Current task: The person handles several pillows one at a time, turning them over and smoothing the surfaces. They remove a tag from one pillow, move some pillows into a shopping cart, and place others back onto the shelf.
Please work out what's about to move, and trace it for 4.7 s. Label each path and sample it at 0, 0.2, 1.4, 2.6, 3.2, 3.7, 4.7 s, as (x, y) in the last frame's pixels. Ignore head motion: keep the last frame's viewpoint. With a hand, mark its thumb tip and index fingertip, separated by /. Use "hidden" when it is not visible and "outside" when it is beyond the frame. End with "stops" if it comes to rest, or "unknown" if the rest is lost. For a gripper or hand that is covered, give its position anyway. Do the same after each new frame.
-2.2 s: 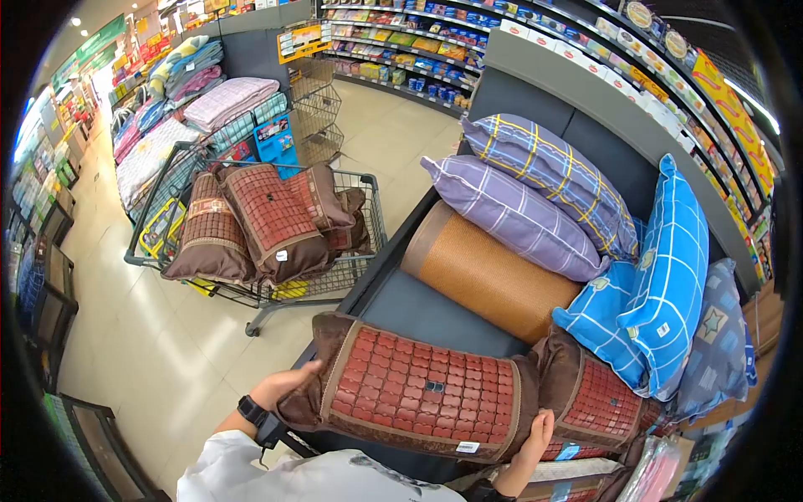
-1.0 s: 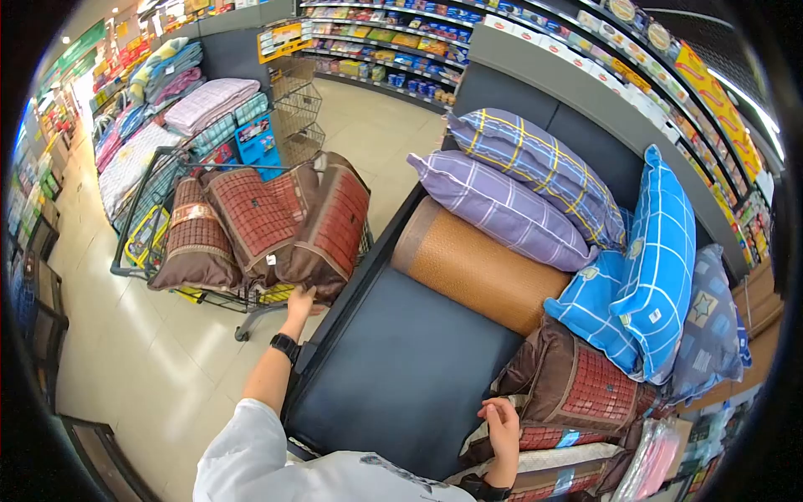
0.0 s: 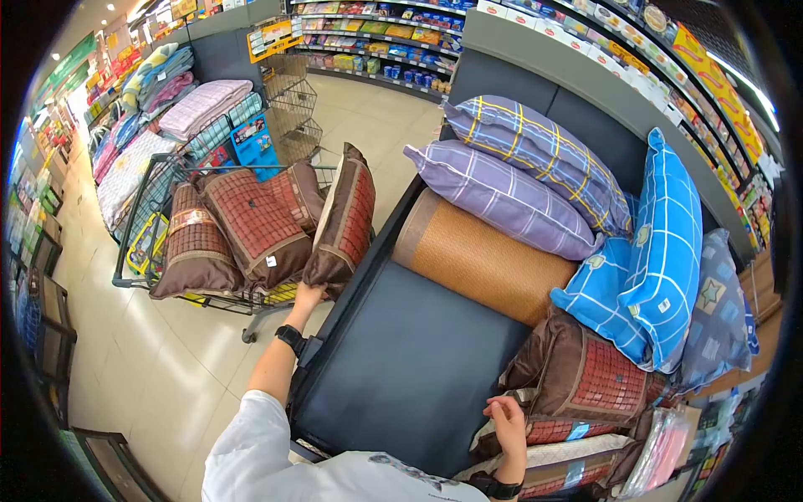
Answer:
brown bamboo-tile pillow: (343, 220) (347, 217) (447, 303) (283, 221) (341, 231) (331, 234) (573, 415)
left hand: (327, 284)/(323, 281) (329, 283)/(324, 278) (378, 452)/(374, 442) (228, 272)/(234, 276) (310, 293)/(309, 291) (291, 243)/(289, 251) outside
right hand: (494, 403)/(489, 402) (488, 402)/(484, 400) (455, 368)/(444, 360) (500, 436)/(494, 425) (506, 466)/(502, 454) (500, 465)/(495, 453) (560, 432)/(563, 401)

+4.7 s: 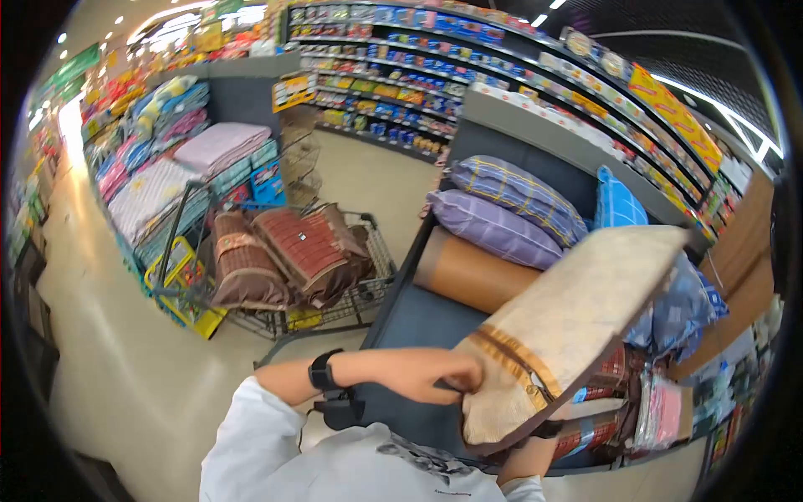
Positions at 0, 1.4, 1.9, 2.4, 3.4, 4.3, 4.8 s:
brown bamboo-tile pillow: (571, 333) (251, 228) stops
bamboo-tile pillow with blue band: (590, 429) (590, 429) (590, 429) (575, 426) (444, 405) (457, 387) (458, 391)
left hand: (456, 399)/(474, 390) (244, 282)/(236, 264) (353, 294)/(348, 272) (469, 387)/(478, 368) (416, 366)/(414, 336) (442, 355)/(446, 339) (434, 358)/(440, 346)
right hand: (566, 341)/(562, 330) (491, 362)/(487, 356) (521, 394)/(527, 384) (552, 450)/(576, 439) (454, 394)/(468, 365) (492, 399)/(505, 385) (494, 403)/(503, 393)

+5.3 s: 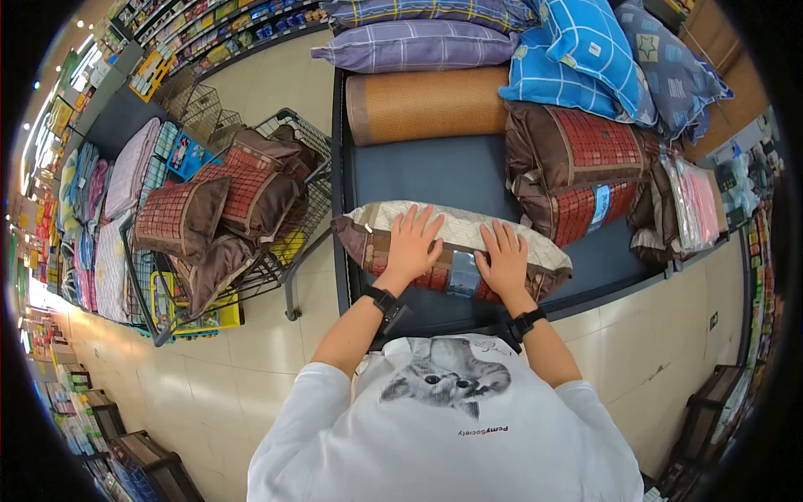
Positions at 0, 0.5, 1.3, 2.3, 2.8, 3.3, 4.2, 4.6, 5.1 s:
bamboo-tile pillow with blue band: (454, 254) (451, 251) (453, 250) (458, 237) (459, 249) (467, 266) (471, 232) stops
left hand: (438, 240)/(442, 217) (438, 238)/(441, 216) (373, 230)/(367, 208) (389, 240)/(371, 227) (374, 233)/(368, 237) (424, 260)/(419, 229) (437, 236)/(442, 212) stops
right hand: (480, 253)/(486, 226) (481, 250)/(486, 226) (509, 263)/(519, 241) (527, 277)/(547, 270) (551, 267)/(552, 275) (506, 259)/(515, 237) (494, 240)/(499, 222) (493, 244)/(498, 225) unknown

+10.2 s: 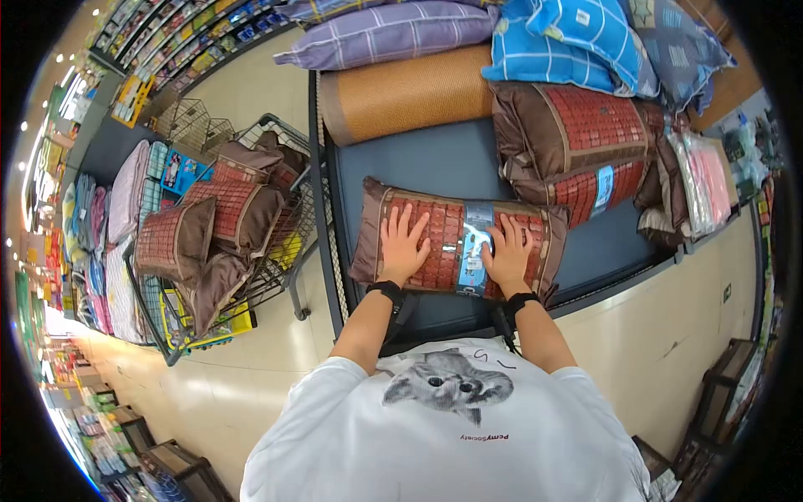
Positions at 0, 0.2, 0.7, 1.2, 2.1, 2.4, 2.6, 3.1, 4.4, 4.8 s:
bamboo-tile pillow with blue band: (458, 243) (455, 246) (456, 250) (457, 249) (447, 240) (425, 253) (423, 266) (413, 252) (223, 170) (229, 172)
left hand: (426, 240)/(426, 214) (425, 241)/(424, 216) (409, 246)/(394, 224) (375, 248)/(351, 244) (356, 241)/(365, 225) (308, 263)/(331, 246) (298, 293)/(320, 278) (274, 329)/(300, 303) (229, 215)/(231, 195) (229, 215)/(241, 194)
right hand: (486, 243)/(491, 230) (485, 245)/(490, 231) (509, 261)/(518, 236) (529, 255)/(569, 247) (554, 246)/(551, 242) (558, 260)/(552, 248) (573, 257)/(579, 239) (706, 272)/(722, 204) (650, 267)/(647, 249) (642, 252)/(640, 235)

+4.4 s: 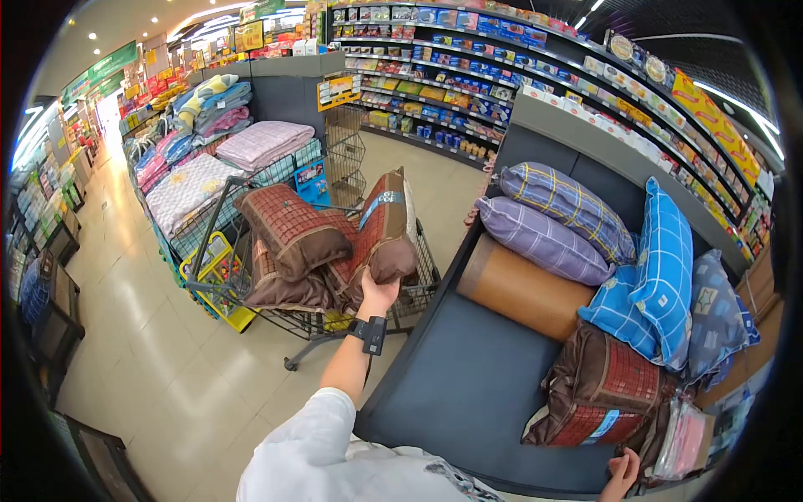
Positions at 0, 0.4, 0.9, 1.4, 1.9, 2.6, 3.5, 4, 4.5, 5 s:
bamboo-tile pillow with blue band: (383, 232) (387, 238) (401, 244) (420, 260) stops
brown bamboo-tile pillow: (611, 373) (611, 373) (611, 373) (611, 373) (611, 373) (611, 373) (618, 375) (571, 400) (529, 399) (503, 398)
left hand: (368, 266)/(381, 256) (372, 267)/(389, 263) (393, 273)/(407, 275) (409, 286)/(416, 289) (407, 296)/(411, 299) (412, 304)/(415, 303) (464, 367)/(471, 368) (471, 366)/(477, 388) (471, 384)/(457, 374) (459, 397)/(464, 366)
right hand: (626, 456)/(627, 448) (624, 449)/(626, 441) (619, 448)/(621, 442) (616, 447)/(615, 442) (612, 447)/(610, 441) (613, 458)/(611, 454) (589, 389)/(577, 393) (497, 415)/(492, 431) (484, 423)/(478, 438) (501, 419)/(495, 413)

